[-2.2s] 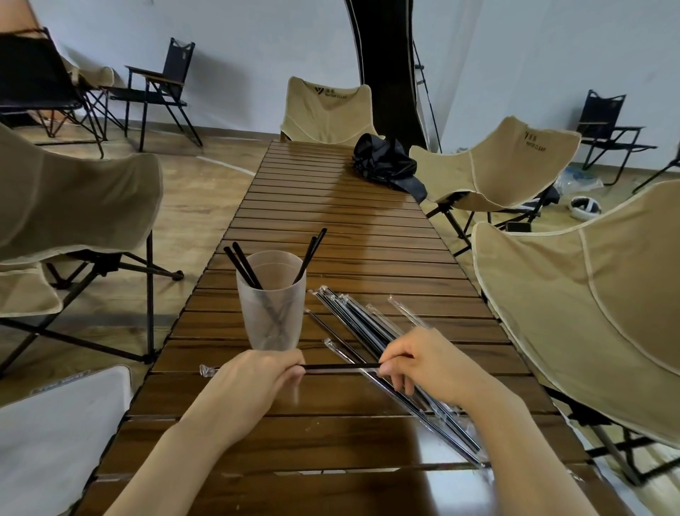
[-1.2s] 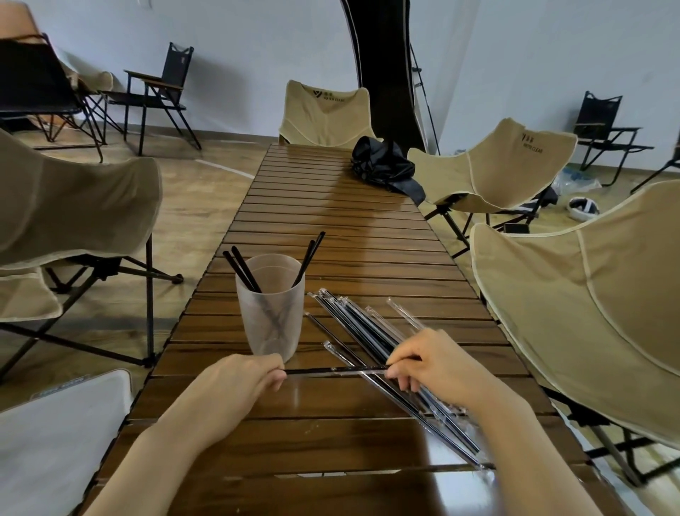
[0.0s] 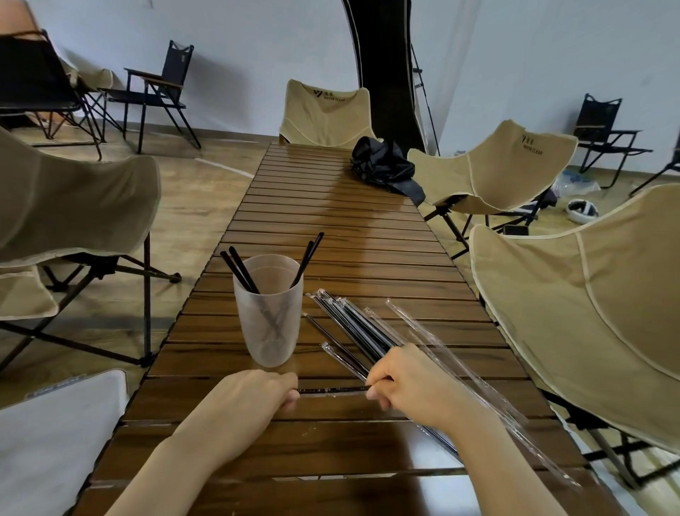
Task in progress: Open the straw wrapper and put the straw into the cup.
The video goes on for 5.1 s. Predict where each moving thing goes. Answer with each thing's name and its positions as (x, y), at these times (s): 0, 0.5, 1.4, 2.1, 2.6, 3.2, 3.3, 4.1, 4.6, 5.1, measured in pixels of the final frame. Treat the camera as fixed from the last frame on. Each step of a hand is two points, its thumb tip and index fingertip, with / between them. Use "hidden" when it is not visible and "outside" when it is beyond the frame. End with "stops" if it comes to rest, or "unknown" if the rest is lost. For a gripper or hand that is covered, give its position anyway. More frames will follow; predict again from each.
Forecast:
black straw: (317, 392) (317, 389) (322, 381) (319, 375) (319, 372) (320, 363) (320, 363) (318, 367) (294, 359) (301, 345)
clear plastic straw wrapper: (324, 392) (326, 389) (332, 381) (338, 375) (339, 372) (345, 363) (343, 363) (359, 364) (411, 351) (416, 344)
left hand: (297, 389)/(289, 407) (302, 392)/(301, 400) (322, 382)/(318, 387) (291, 375)/(288, 396) (269, 364)/(262, 389) (248, 358)/(243, 385) (241, 357)/(240, 382) (269, 368)/(276, 387) (239, 359)/(247, 384) (254, 356)/(255, 385)
right hand: (365, 384)/(384, 409) (353, 382)/(370, 407) (342, 378)/(359, 405) (368, 370)/(369, 389) (362, 372)/(361, 386) (384, 365)/(389, 381) (395, 362)/(396, 379) (403, 360)/(395, 377) (468, 356)/(468, 381) (444, 357)/(448, 368)

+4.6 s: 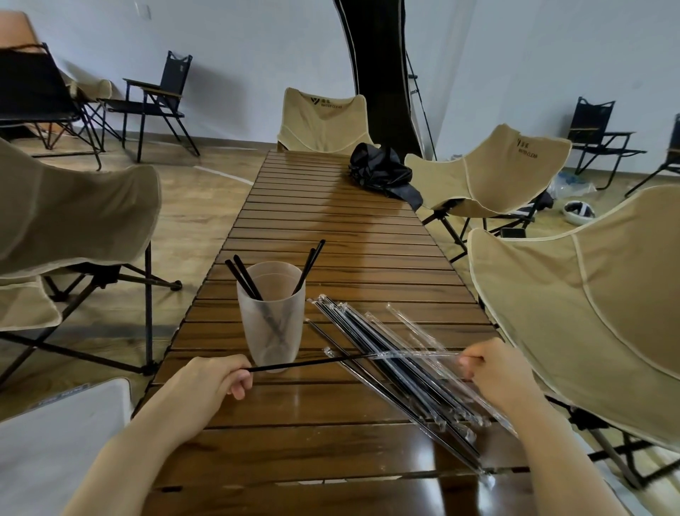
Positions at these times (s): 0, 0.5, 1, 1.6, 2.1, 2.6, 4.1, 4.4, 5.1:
black straw: (297, 364) (304, 351) (330, 346) (384, 243) (280, 272) stops
black straw: (399, 409) (399, 409) (399, 409) (399, 409) (392, 404) (385, 399) (330, 383) (318, 382) (295, 367)
clear plastic straw wrapper: (399, 409) (399, 409) (399, 409) (399, 409) (392, 404) (385, 399) (330, 383) (318, 382) (295, 367)
left hand: (243, 365)/(251, 390) (258, 362)/(259, 391) (280, 365)/(278, 391) (298, 377)/(292, 395) (294, 382)/(284, 387) (308, 382)/(300, 386) (317, 392)/(310, 390) (320, 373)/(318, 374) (300, 358)/(291, 379)
right hand: (468, 358)/(469, 383) (445, 360)/(449, 371) (400, 319)/(388, 313) (471, 215)/(494, 206) (309, 303)/(290, 263) (371, 391)/(372, 377) (378, 371)/(393, 396) (350, 376)/(369, 401) (371, 369)/(381, 394)

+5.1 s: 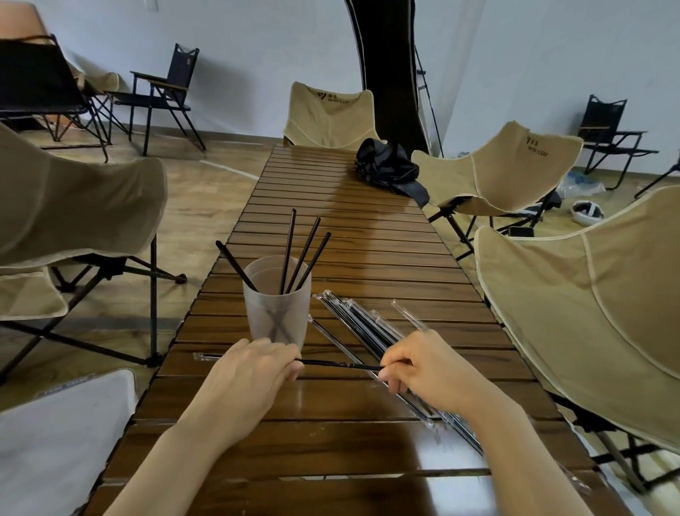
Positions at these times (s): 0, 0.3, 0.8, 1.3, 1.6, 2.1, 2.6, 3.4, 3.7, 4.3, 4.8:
black straw: (301, 362) (308, 365) (306, 370) (271, 368) (270, 369) (267, 368) (287, 336) (332, 357) (329, 369) (324, 378) (320, 364)
clear plastic straw wrapper: (301, 362) (308, 365) (306, 370) (271, 368) (268, 369) (264, 368) (288, 340) (332, 357) (327, 369) (321, 378) (316, 364)
left hand: (305, 353)/(296, 374) (322, 342)/(309, 385) (330, 363)/(338, 350) (327, 370)/(329, 368) (322, 364)/(316, 371) (329, 361)/(333, 361) (285, 306)/(295, 304) (300, 367)/(297, 362) (299, 379)/(302, 377) (304, 386)/(307, 381) (315, 365)/(324, 364)
right hand: (377, 365)/(387, 391) (360, 369)/(379, 395) (340, 380)/(354, 392) (346, 367)/(343, 372) (359, 369)/(352, 366) (350, 368)/(347, 362) (328, 387)/(326, 357) (396, 354)/(386, 356) (393, 353)/(385, 359) (380, 358)/(373, 368) (362, 358)/(356, 363)

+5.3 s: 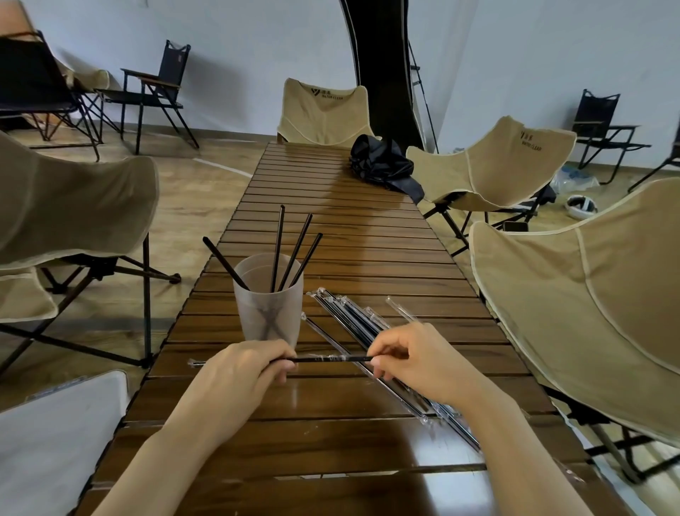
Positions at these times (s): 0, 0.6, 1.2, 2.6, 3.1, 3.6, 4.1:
black straw: (300, 360) (308, 360) (334, 360) (391, 361) (372, 367) (375, 367) (437, 335)
clear plastic straw wrapper: (292, 360) (296, 362) (295, 363) (266, 361) (274, 385) (265, 384) (267, 381)
left hand: (292, 359)/(302, 367) (292, 363)/(294, 377) (272, 364)/(279, 381) (231, 357)/(244, 374) (303, 377)/(309, 373) (288, 378)/(291, 378) (287, 377)/(290, 375)
right hand: (371, 357)/(366, 365) (385, 355)/(381, 355) (413, 356)/(409, 359) (442, 368)/(436, 370) (419, 361)/(413, 364) (419, 366)/(415, 369) (463, 344)/(459, 344)

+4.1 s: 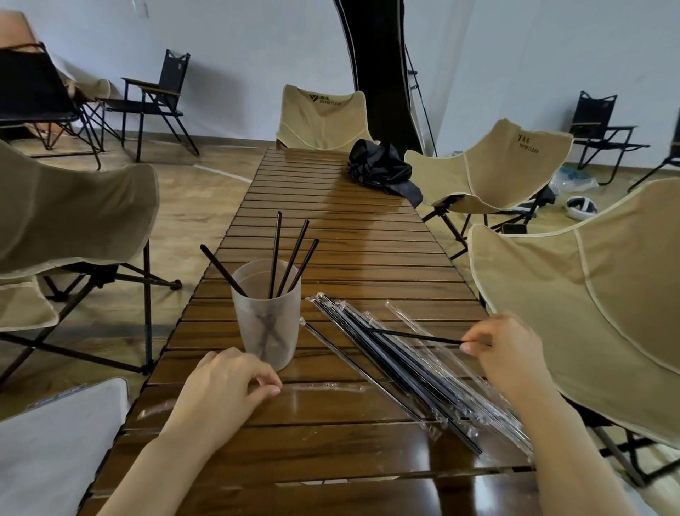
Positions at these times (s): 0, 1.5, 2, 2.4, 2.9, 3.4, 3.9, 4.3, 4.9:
black straw: (436, 339) (273, 270) stops
clear plastic straw wrapper: (260, 388) (264, 399) (318, 394) stops
black straw: (360, 370) hidden (360, 372) (366, 380) (378, 335) (385, 359) (342, 341) (309, 343) (295, 341)
clear plastic straw wrapper: (360, 370) hidden (360, 372) (366, 380) (378, 335) (385, 359) (342, 341) (309, 343) (299, 341)
left hand: (286, 383)/(288, 381) (286, 393)/(282, 395) (295, 378)/(299, 379) (327, 372)/(342, 359) (336, 329)/(343, 324) (327, 320)/(336, 332) (264, 316)/(278, 310) (230, 321)/(247, 313) (235, 324)/(252, 315)
right hand: (461, 347)/(458, 348) (299, 277)/(301, 255) (372, 381)/(374, 371) (375, 385)/(379, 376) (406, 355)/(402, 347) (422, 382)/(419, 367) (395, 354)/(397, 361) (394, 348)/(385, 361) (369, 348)/(360, 359)

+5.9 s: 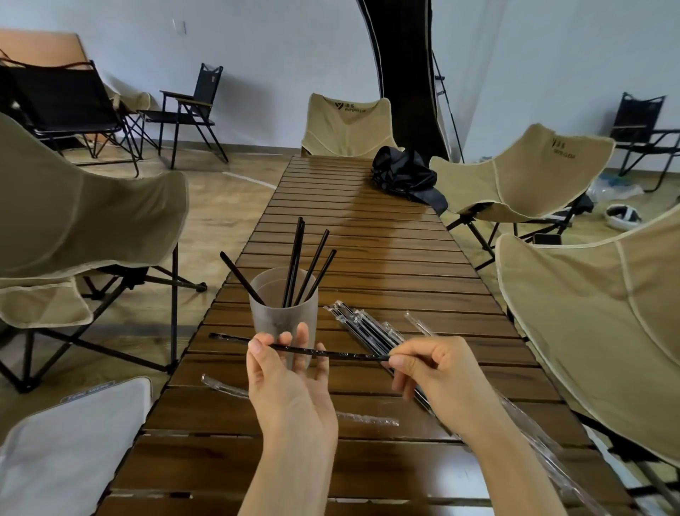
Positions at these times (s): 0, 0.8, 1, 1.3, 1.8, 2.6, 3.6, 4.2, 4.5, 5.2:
black straw: (317, 352) (324, 346) (333, 347) (355, 340) (372, 357) (371, 362) (352, 358) (343, 367) (336, 371) (307, 357)
clear plastic straw wrapper: (324, 353) (334, 347) (344, 347) (366, 340) (387, 355) (388, 361) (379, 357) (380, 364) (373, 365) (437, 336)
left hand: (256, 332)/(275, 330) (256, 329)/(275, 321) (269, 335)/(288, 328) (297, 324)/(309, 324) (296, 368)/(312, 359) (302, 375)/(306, 366) (269, 358)/(274, 359) (273, 370)/(282, 377) (300, 372)/(316, 371) (265, 370)/(273, 371)
right hand: (390, 356)/(382, 368) (401, 349)/(389, 362) (409, 348)/(399, 361) (427, 347)/(407, 340) (450, 347)/(432, 346) (446, 352)/(434, 353) (432, 363)/(434, 366) (431, 360)/(428, 370) (407, 359)/(405, 365) (490, 348)/(476, 360)

